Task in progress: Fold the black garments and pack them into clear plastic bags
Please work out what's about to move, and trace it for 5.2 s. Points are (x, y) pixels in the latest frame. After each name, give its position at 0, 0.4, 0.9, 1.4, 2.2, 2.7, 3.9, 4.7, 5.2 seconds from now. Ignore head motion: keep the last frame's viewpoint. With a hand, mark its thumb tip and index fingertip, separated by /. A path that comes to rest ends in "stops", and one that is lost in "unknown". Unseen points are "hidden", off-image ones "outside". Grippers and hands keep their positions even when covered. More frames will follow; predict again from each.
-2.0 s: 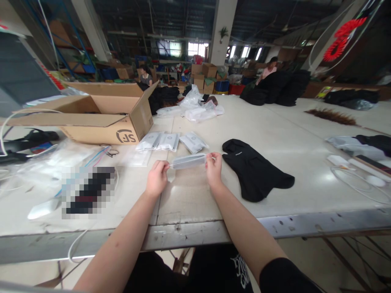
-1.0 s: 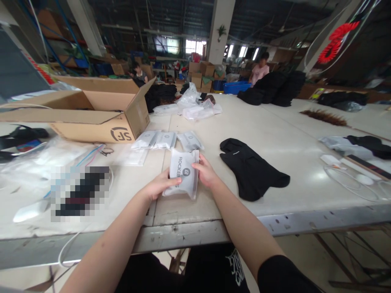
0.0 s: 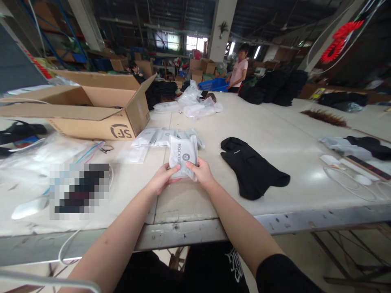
packed plastic bag with logo: (183, 157) (188, 163) (185, 170) (186, 171) (187, 171) (188, 172) (185, 165) (220, 144) (208, 149)
left hand: (181, 165)/(180, 163) (184, 172)/(185, 170) (185, 174)/(185, 168) (191, 176)/(189, 167) (189, 175)/(187, 166) (187, 179)/(188, 168) (182, 172)/(182, 166) (164, 160)/(166, 159) (161, 160)/(160, 161)
right hand: (186, 164)/(186, 161) (191, 159)/(190, 159) (190, 162)/(189, 159) (190, 158)/(189, 161) (189, 158)/(188, 160) (195, 156)/(194, 158) (196, 155)/(192, 159) (214, 152)/(215, 153) (212, 152)/(212, 155)

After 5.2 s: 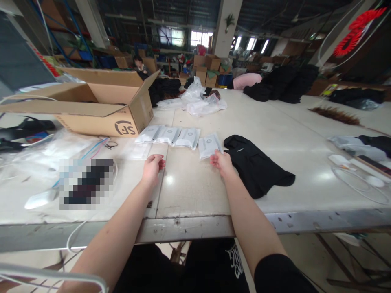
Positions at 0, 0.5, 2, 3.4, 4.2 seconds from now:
packed plastic bag with logo: (210, 146) (209, 135) stops
black fabric balaclava: (257, 167) (257, 167) (197, 181) (188, 162) (186, 161)
left hand: (163, 157)/(163, 157) (162, 158)/(162, 158) (160, 171)/(168, 164) (165, 166)/(165, 169) (161, 163)/(159, 169)
right hand: (214, 150)/(215, 152) (216, 147)/(219, 143) (207, 169)/(206, 164) (208, 163)/(210, 165) (205, 171)/(211, 159)

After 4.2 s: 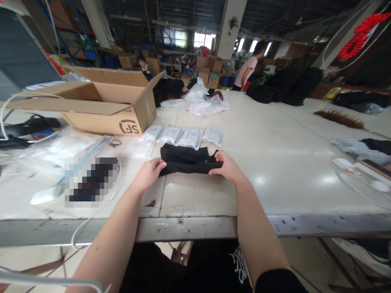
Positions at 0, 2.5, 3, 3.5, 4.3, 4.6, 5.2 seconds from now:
black fabric balaclava: (190, 160) (183, 166) (185, 166) (184, 165) (197, 162) stops
left hand: (165, 162)/(163, 168) (148, 161)/(142, 154) (180, 173)/(172, 161) (170, 169)/(164, 159) (177, 172)/(173, 160) (177, 172)/(174, 161) (178, 167)/(175, 158)
right hand: (209, 171)/(214, 160) (216, 157)/(217, 156) (215, 158)/(223, 160) (216, 160)/(222, 164) (232, 157)/(238, 155) (229, 155)/(232, 159) (218, 154)/(223, 144)

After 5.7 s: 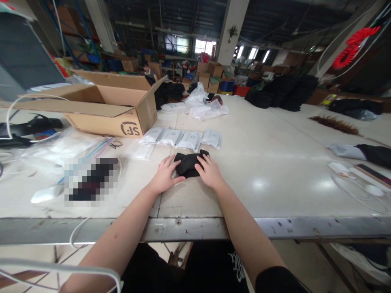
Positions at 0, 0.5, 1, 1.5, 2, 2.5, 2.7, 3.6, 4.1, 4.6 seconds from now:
black fabric balaclava: (189, 164) (186, 166) (188, 165) (189, 168) (185, 166) (182, 169) (180, 170) (177, 173) (186, 171) (189, 167)
left hand: (184, 177)/(181, 161) (168, 170)/(176, 161) (186, 175)/(187, 164) (183, 173)/(185, 163) (183, 173)/(183, 167) (182, 178)/(188, 172) (172, 166)/(175, 170) (168, 161)/(170, 157) (185, 166)/(183, 158) (152, 161)/(150, 158)
right hand: (197, 164)/(198, 156) (194, 170)/(194, 158) (194, 165)/(196, 161) (196, 158)/(194, 160) (188, 168)/(189, 156) (183, 183)/(179, 167) (182, 182)/(179, 167) (178, 179)/(173, 169) (186, 168)/(187, 153) (187, 177)/(189, 158)

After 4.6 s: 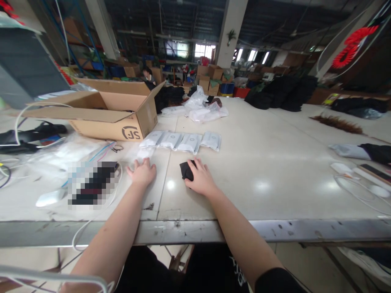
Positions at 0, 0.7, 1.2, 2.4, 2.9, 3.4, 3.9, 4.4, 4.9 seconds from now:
black fabric balaclava: (188, 170) (198, 177) (187, 182) (187, 190) (184, 195) (189, 184) (188, 188) (191, 184) (190, 179)
frosted plastic bag with logo: (143, 155) (155, 166) (171, 176) (166, 164) (172, 160) (176, 160) (175, 162) (181, 157) (184, 154)
left hand: (152, 165)/(150, 161) (166, 170)/(164, 170) (182, 180)/(181, 179) (180, 173)/(179, 177) (183, 171)/(183, 174) (180, 170)/(179, 174) (181, 172)/(182, 173) (183, 175)/(187, 171) (175, 173)/(178, 168)
right hand: (186, 180)/(188, 161) (196, 177)/(198, 166) (189, 177)/(185, 170) (181, 180)/(179, 164) (179, 176)/(180, 170) (185, 176)/(185, 167) (183, 178)/(184, 173) (187, 171)/(189, 169) (189, 166)/(191, 163)

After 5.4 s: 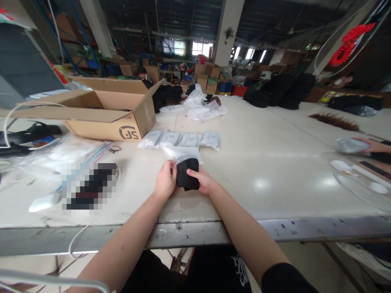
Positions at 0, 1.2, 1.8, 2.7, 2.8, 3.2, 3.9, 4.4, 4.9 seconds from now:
black fabric balaclava: (188, 173) (192, 172) (193, 171) (192, 172) (196, 171) (192, 168) (187, 168) (189, 170) (184, 167)
frosted plastic bag with logo: (183, 155) (188, 157) (188, 158) (192, 160) (196, 162) (192, 158) (189, 161) (188, 165) (184, 164)
left hand: (175, 166)/(175, 165) (180, 174)/(181, 172) (183, 175)/(183, 173) (183, 177)/(183, 178) (187, 180)/(188, 182) (187, 179)/(188, 177) (181, 169)/(178, 166) (185, 177)/(182, 162) (170, 172)/(179, 159)
right hand: (186, 170)/(185, 164) (191, 165)/(192, 161) (193, 162)/(194, 160) (191, 165)/(194, 162) (194, 163)/(197, 161) (193, 165)/(195, 162) (191, 168)/(191, 168) (198, 173)/(194, 158) (193, 172)/(188, 159)

